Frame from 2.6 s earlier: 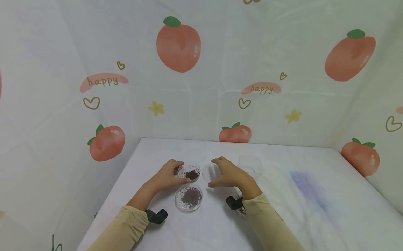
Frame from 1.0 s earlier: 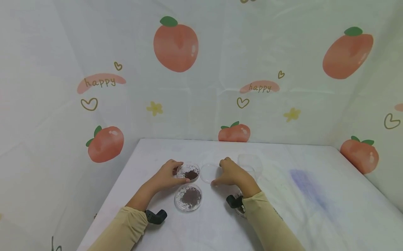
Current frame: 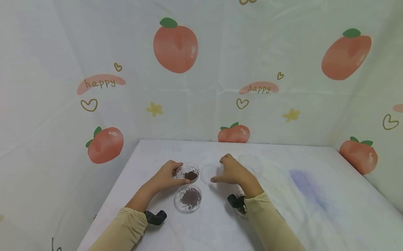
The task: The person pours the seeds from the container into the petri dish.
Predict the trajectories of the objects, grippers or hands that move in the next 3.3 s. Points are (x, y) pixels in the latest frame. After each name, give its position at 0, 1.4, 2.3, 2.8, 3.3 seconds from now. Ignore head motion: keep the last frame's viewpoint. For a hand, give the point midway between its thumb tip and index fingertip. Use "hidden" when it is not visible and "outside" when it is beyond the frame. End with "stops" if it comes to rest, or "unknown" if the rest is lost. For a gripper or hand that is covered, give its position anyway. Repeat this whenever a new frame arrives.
right hand: (214, 173) (205, 166) (204, 169) stops

